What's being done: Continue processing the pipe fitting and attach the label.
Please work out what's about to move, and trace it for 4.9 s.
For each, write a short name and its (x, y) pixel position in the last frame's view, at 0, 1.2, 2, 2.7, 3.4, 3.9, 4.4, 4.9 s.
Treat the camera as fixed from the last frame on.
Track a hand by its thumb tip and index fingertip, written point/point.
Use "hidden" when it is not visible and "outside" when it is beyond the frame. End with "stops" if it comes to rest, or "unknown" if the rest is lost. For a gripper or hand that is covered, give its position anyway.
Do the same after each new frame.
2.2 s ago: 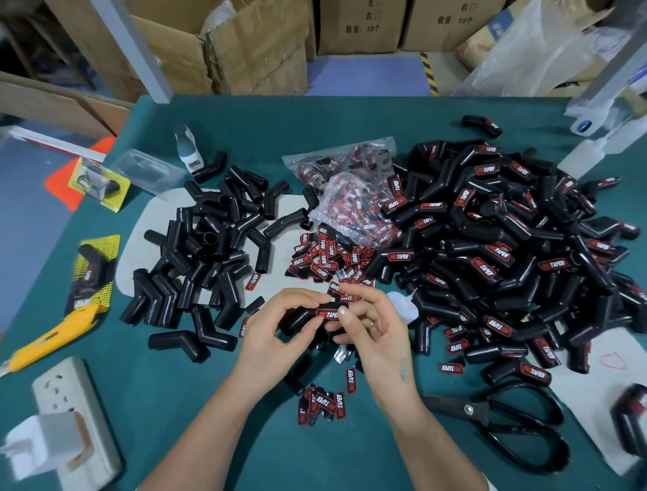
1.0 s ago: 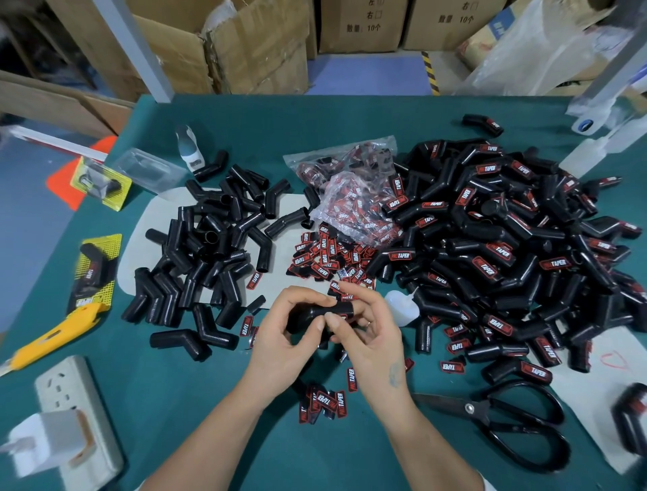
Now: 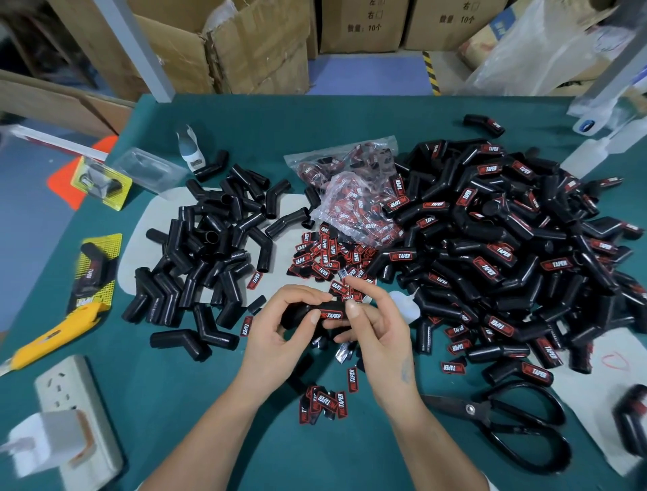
left hand: (315, 307)/(320, 297) (309, 302)/(321, 296) (325, 317)/(331, 308) (320, 310)/(326, 301) (320, 310)/(316, 304) (318, 312)/(314, 287) (318, 322)/(323, 292) (321, 322)/(324, 293)
right hand: (350, 301)/(348, 277) (343, 309)/(340, 284) (349, 302)/(341, 284) (339, 311)/(345, 280) (341, 312)/(336, 284) (335, 313)/(341, 281) (325, 322)/(340, 277) (327, 320)/(339, 278)

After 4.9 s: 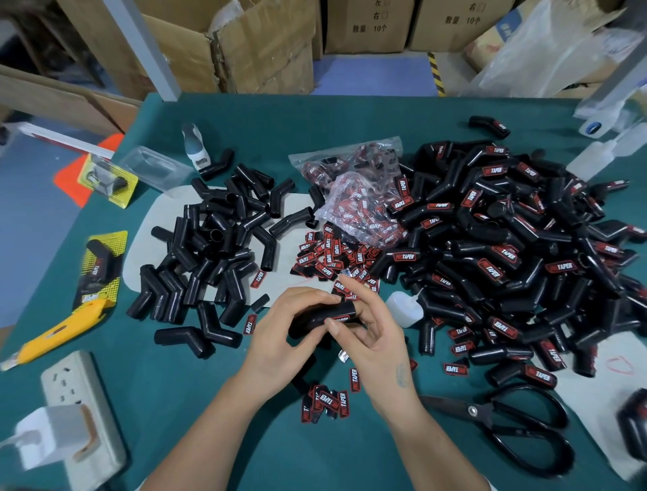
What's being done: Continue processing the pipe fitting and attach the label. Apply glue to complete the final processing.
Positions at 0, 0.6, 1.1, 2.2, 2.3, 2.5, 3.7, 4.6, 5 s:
black elbow pipe fitting with red label: (320, 315) (323, 316) (321, 314) (317, 314) (317, 313) (316, 315) (539, 198) (518, 201) (518, 201)
plain black elbow pipe fitting: (290, 220) (290, 220) (290, 220) (290, 220) (290, 220) (290, 220) (290, 220) (291, 230) (316, 315)
white plastic glue bottle: (405, 309) (405, 309) (405, 309) (405, 309) (405, 309) (405, 309) (405, 309) (402, 310) (387, 321)
left hand: (325, 321)/(327, 292) (323, 320)/(327, 296) (325, 319)/(325, 295) (320, 313)/(323, 309) (319, 313)/(322, 308) (324, 314)/(325, 306) (314, 301)/(332, 294) (281, 245)/(285, 224) (320, 322)/(331, 298)
right hand: (330, 320)/(343, 277) (335, 314)/(346, 277) (333, 313)/(344, 277) (350, 312)/(347, 279) (361, 309)/(351, 276) (359, 311)/(348, 275) (573, 234)/(576, 221) (398, 319)/(400, 302) (383, 329)/(380, 311)

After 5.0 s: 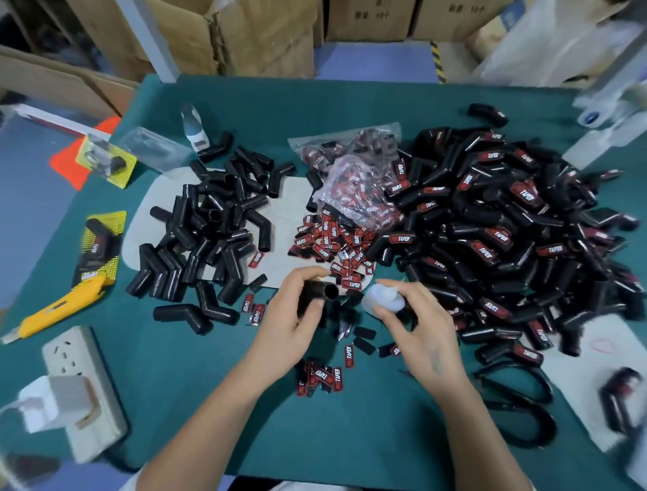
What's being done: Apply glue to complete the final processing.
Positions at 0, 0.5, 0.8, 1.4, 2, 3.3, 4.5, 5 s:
plain black elbow pipe fitting: (314, 291) (329, 278) (323, 280) (325, 287) (317, 266) (325, 267) (331, 271) (331, 271)
white plastic glue bottle: (383, 300) (386, 300) (385, 297) (384, 298) (373, 304) (416, 295) (420, 303) (423, 303)
left hand: (318, 299)/(329, 276) (334, 287)/(344, 262) (325, 285)/(337, 265) (321, 287)/(337, 270) (311, 285)/(334, 278) (325, 290)/(322, 257) (331, 294)/(327, 261) (329, 294)/(327, 262)
right hand: (379, 308)/(377, 290) (380, 306)/(376, 282) (377, 304)/(377, 285) (376, 304)/(375, 283) (365, 312)/(363, 292) (396, 304)/(408, 287) (406, 302)/(412, 285) (409, 302)/(414, 286)

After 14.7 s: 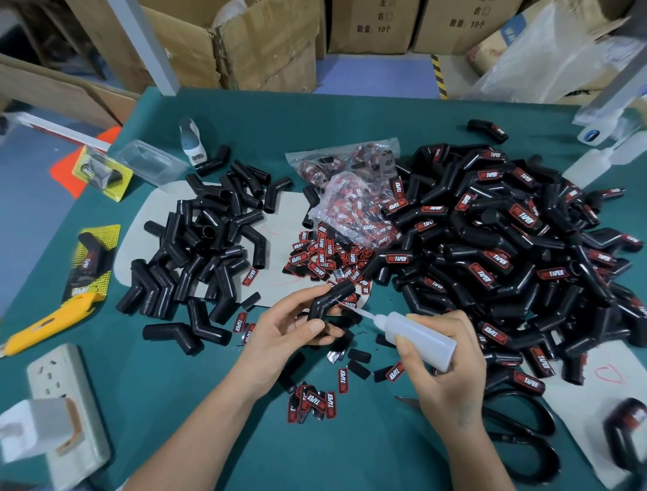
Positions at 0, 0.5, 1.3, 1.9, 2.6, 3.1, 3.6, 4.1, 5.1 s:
plain black elbow pipe fitting: (328, 297) (328, 297) (327, 297) (328, 298) (326, 295) (328, 297) (327, 297) (326, 297) (302, 302)
left hand: (321, 318)/(325, 285) (321, 318)/(325, 285) (319, 321)/(325, 288) (321, 319)/(325, 285) (316, 314)/(324, 283) (317, 317)/(325, 285) (319, 319)/(324, 284) (318, 316)/(324, 284) (299, 291)/(305, 268)

